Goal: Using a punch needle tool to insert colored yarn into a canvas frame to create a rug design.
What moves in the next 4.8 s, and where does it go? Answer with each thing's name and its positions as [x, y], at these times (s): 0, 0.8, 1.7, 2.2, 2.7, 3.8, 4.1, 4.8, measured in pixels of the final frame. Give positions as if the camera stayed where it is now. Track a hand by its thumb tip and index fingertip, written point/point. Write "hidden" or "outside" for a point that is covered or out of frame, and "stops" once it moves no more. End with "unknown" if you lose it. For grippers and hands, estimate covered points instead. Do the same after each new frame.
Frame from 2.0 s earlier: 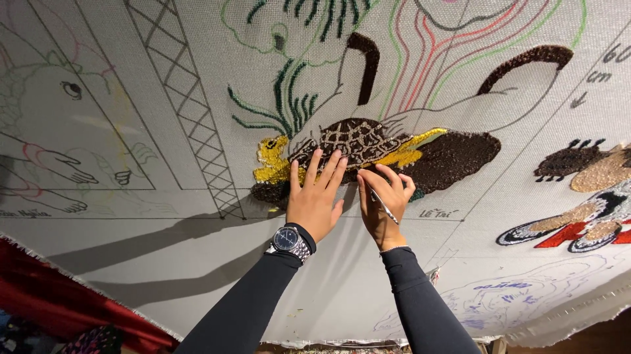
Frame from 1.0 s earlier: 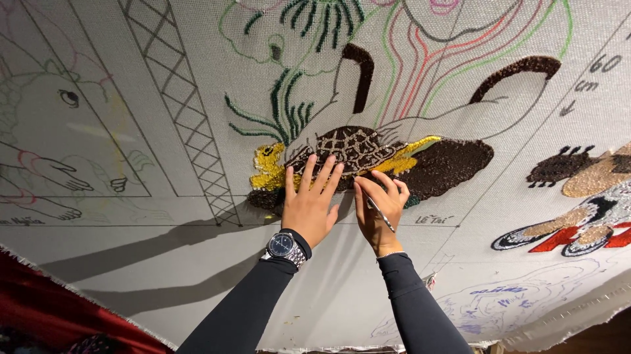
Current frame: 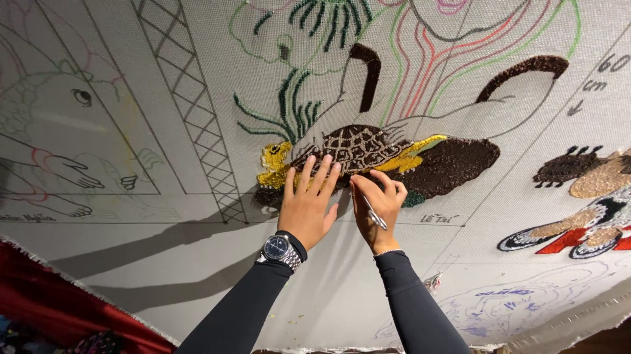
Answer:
small silver scissors: [373, 211] [376, 217] [358, 222] [358, 223] [352, 216] [361, 215] [348, 218] [346, 218]
left hand: [335, 205]/[337, 164] [326, 205]/[329, 165] [315, 223]/[312, 185] [318, 221]/[315, 183] [319, 219]/[316, 182] [310, 220]/[309, 183] [308, 226]/[306, 188] [302, 224]/[295, 187]
right hand: [352, 184]/[354, 179] [353, 191]/[354, 187] [336, 205]/[339, 196] [337, 202]/[337, 192] [334, 193]/[334, 183] [340, 196]/[340, 190] [326, 197]/[325, 190] [322, 194]/[321, 188]

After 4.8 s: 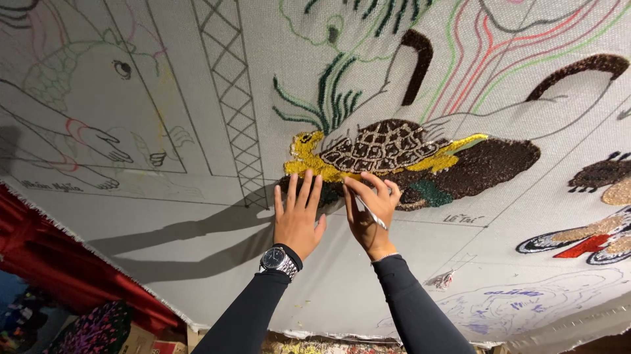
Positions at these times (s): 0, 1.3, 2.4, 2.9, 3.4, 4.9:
small silver scissors: [371, 212] [482, 224] [509, 206] [489, 201] [476, 188] [481, 182]
left hand: [322, 216]/[318, 177] [413, 216]/[447, 178] [428, 192]/[459, 150] [419, 197]/[449, 160] [415, 189]/[441, 149] [423, 178]/[443, 129]
right hand: [347, 186]/[347, 180] [460, 199]/[465, 191] [488, 176]/[496, 167] [466, 171]/[470, 161] [454, 157]/[460, 149] [457, 155]/[460, 146]

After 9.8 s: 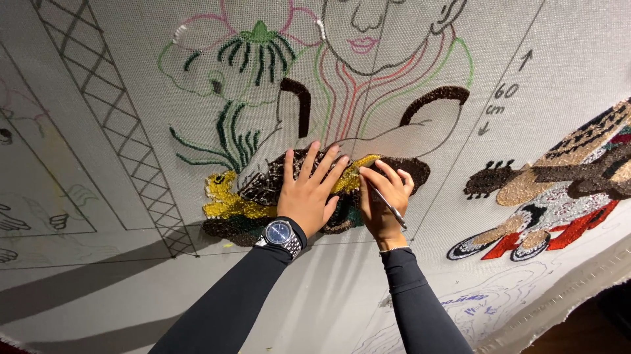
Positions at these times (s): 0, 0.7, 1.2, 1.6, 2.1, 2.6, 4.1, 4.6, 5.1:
small silver scissors: [388, 206] [387, 202] [381, 203] [378, 191] [387, 199] [405, 194] [384, 197] [370, 194] [386, 200]
right hand: [362, 176]/[362, 170] [360, 174]/[360, 169] [358, 174]/[360, 168] [355, 166]/[357, 160] [364, 176]/[364, 169] [378, 172]/[382, 166] [363, 179]/[363, 170] [355, 172]/[357, 164] [366, 176]/[365, 170]

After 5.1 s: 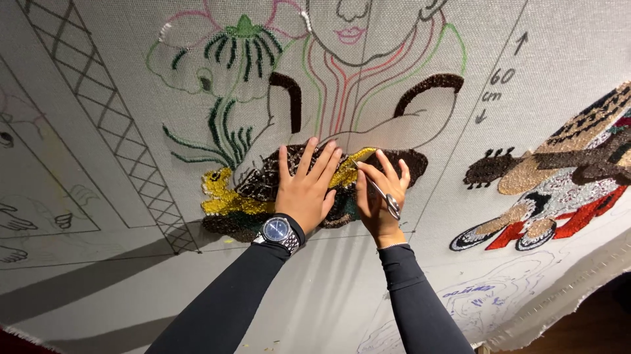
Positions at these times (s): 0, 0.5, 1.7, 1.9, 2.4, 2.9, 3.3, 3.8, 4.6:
small silver scissors: [383, 196] [392, 202] [381, 210] stops
right hand: [362, 172]/[360, 165] [372, 182]/[371, 174] [360, 191]/[359, 184] stops

